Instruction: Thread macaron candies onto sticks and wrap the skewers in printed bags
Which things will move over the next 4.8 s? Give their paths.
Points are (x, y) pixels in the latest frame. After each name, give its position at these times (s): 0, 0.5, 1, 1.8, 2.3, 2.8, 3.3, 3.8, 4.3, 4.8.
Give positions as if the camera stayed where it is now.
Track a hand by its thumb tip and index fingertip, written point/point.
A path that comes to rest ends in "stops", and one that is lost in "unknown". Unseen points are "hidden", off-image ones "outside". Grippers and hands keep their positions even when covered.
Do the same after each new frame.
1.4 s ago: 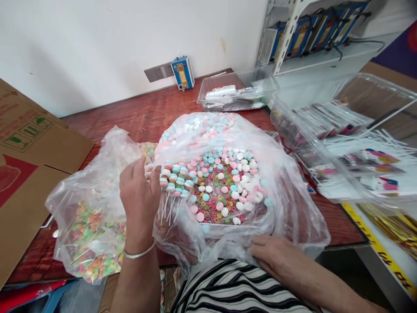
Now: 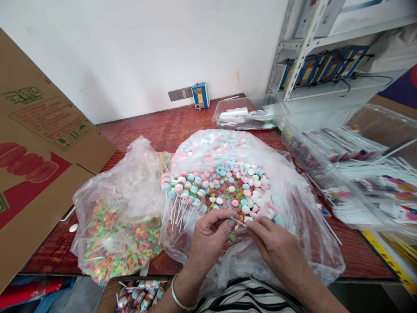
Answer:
white skewer stick: (240, 223) (247, 209) (278, 206) (270, 217) (273, 211) (259, 199) (250, 202) (254, 206) (252, 209) (255, 210)
white and pink macaron candy: hidden hidden hidden hidden (248, 196) (254, 198) (240, 187) (242, 190) (244, 197) (253, 207)
left hand: (234, 221)/(236, 216) (253, 246)/(270, 248) (232, 192)/(239, 194) (246, 190)/(246, 190) (246, 198)/(246, 193) (259, 202)/(256, 195) (244, 188)/(241, 185) (246, 193)/(244, 188) (245, 202)/(246, 194) (242, 209)/(245, 192)
right hand: (252, 228)/(246, 227) (253, 216)/(247, 209) (275, 212)/(277, 213) (271, 225)/(271, 225) (275, 217)/(269, 217) (264, 211)/(254, 192) (261, 220)/(249, 201) (260, 220)/(246, 208) (257, 214)/(244, 211) (258, 214)/(258, 222)

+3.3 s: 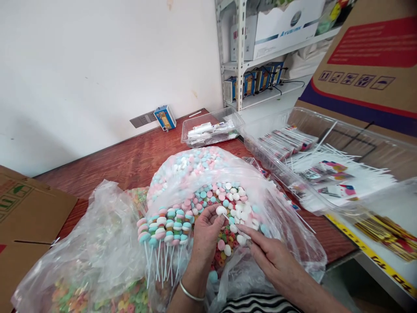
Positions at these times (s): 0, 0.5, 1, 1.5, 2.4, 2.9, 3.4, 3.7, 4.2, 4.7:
white skewer stick: (233, 225) (239, 227) (238, 230) (241, 227) (248, 221) (247, 220) (243, 222) (242, 225) (244, 223) (251, 219)
white and pink macaron candy: (221, 210) (224, 212) (227, 219) (239, 225) (245, 218) (245, 217) (241, 220) (240, 223) (242, 220) (249, 217)
orange gummy ring: hidden hidden hidden hidden hidden hidden (222, 207) (227, 210) (226, 208) (244, 210)
left hand: (224, 212)/(222, 207) (228, 216)/(225, 209) (230, 223)/(229, 214) (230, 231)/(228, 210) (208, 210)/(211, 212) (213, 211)/(212, 214) (222, 208)/(222, 208) (230, 212)/(227, 210) (225, 210)/(228, 210) (209, 208)/(212, 205)
right hand: (247, 242)/(233, 224) (247, 242)/(232, 232) (242, 236)/(231, 235) (245, 231)/(247, 240) (248, 230)/(252, 239) (249, 231)/(252, 240) (246, 229)/(252, 239) (245, 230)/(249, 240) (247, 225)/(244, 234) (253, 223)/(249, 230)

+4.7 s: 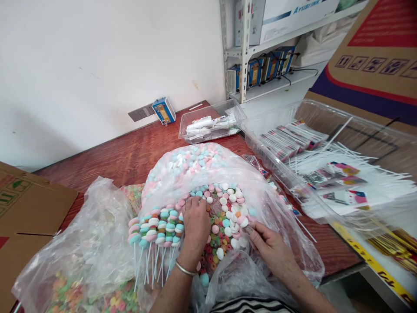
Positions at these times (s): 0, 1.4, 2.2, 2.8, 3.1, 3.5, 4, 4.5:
white skewer stick: (246, 224) (238, 235) (246, 254) (249, 253) (247, 251) (247, 255) (253, 258) (245, 266)
white and pink macaron candy: (244, 222) (234, 231) (244, 248) (246, 248) (243, 246) (244, 251) (249, 253) (242, 262)
orange gummy ring: (238, 214) (229, 224) (239, 241) (241, 240) (238, 238) (238, 242) (244, 245) (234, 255)
left hand: (203, 209)/(207, 206) (215, 251)/(220, 251) unknown
right hand: (247, 229)/(243, 235) (239, 239)/(240, 251) (246, 260)/(248, 267) (247, 259)/(248, 265) (247, 257)/(248, 264) (249, 264)/(247, 268) (257, 267)/(254, 272) (254, 278)/(246, 275)

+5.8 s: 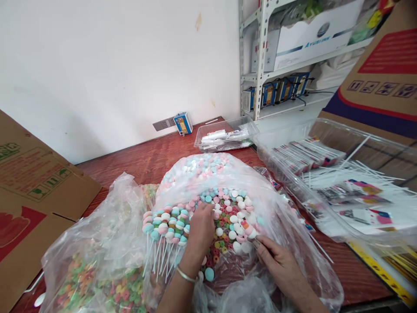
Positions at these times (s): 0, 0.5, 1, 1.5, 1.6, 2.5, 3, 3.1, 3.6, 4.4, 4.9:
white skewer stick: (253, 237) (253, 240) (252, 240) (251, 231) (247, 228) (235, 256) (236, 257) (236, 258) (237, 251) (243, 266) (251, 255)
white and pink macaron candy: (251, 232) (250, 235) (250, 236) (249, 226) (245, 221) (233, 251) (233, 252) (233, 251) (234, 245) (242, 259) (248, 251)
orange gummy ring: (246, 225) (244, 228) (244, 229) (244, 218) (240, 213) (227, 243) (227, 242) (227, 242) (231, 238) (239, 242) (244, 245)
blue and pink macaron candy: hidden hidden hidden (232, 221) (236, 232) (214, 227) (220, 229) (221, 229) (225, 232) (234, 235) (240, 238)
left hand: (211, 211)/(218, 207) (212, 197)/(213, 194) (217, 201)/(216, 201) (236, 224)/(232, 216) (241, 237)/(236, 226) (219, 232)/(213, 221) (224, 233)/(221, 225) (226, 235)/(223, 225) (227, 239)/(226, 229) (226, 232)/(232, 241) (230, 234)/(232, 228)
right hand: (257, 244)/(249, 243) (258, 247)/(254, 256) (257, 247)/(252, 253) (252, 240)/(246, 237) (245, 236)/(242, 232) (242, 266)/(243, 281) (241, 267)/(244, 283) (240, 266)/(242, 282) (238, 256)/(235, 267) (251, 281)/(243, 268) (249, 260)/(241, 255)

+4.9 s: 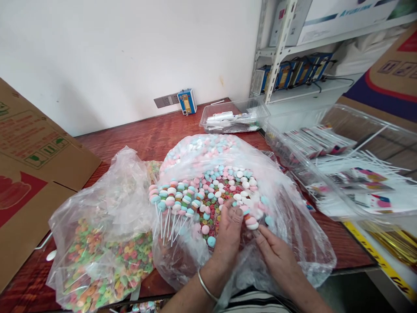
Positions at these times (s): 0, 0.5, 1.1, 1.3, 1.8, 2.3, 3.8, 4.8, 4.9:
white skewer stick: (255, 227) (265, 227) (256, 229) (255, 231) (255, 235) (258, 232) (268, 227) stops
white and pink macaron candy: (251, 223) (262, 223) (253, 225) (252, 227) (251, 231) (255, 228) (266, 222) stops
orange gummy ring: (248, 218) (259, 217) (249, 219) (248, 221) (246, 225) (251, 221) (263, 216) stops
blue and pink macaron candy: (245, 212) (256, 211) (245, 213) (244, 215) (242, 219) (247, 215) (260, 210) stops
green gummy ring: hidden hidden (229, 197) (234, 202) (231, 208) (231, 200) (257, 203) (253, 202) (254, 203)
left hand: (237, 208)/(238, 203) (221, 202)/(221, 206) (231, 199)/(233, 201) (237, 202)/(235, 205) (229, 207)/(231, 206) (231, 201)/(232, 202) (228, 184)/(234, 182) (222, 179)/(224, 177) (222, 176)/(222, 176)
right hand: (253, 231)/(244, 227) (263, 231)/(255, 235) (256, 234)/(257, 247) (255, 234)/(255, 248) (256, 237)/(249, 247) (259, 236)/(258, 248) (267, 229)/(261, 236) (265, 229)/(262, 240) (265, 229)/(262, 240)

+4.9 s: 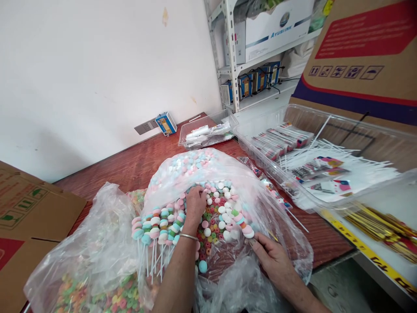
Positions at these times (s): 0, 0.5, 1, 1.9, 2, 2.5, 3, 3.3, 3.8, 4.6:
left hand: (205, 191)/(205, 191) (209, 199)/(210, 198) (199, 196)/(201, 196) (201, 198)/(203, 196) (198, 197)/(200, 195) (194, 205)/(200, 206) (202, 208)/(209, 209) (201, 208)/(205, 206) (194, 209)/(201, 208) (207, 216)/(210, 213)

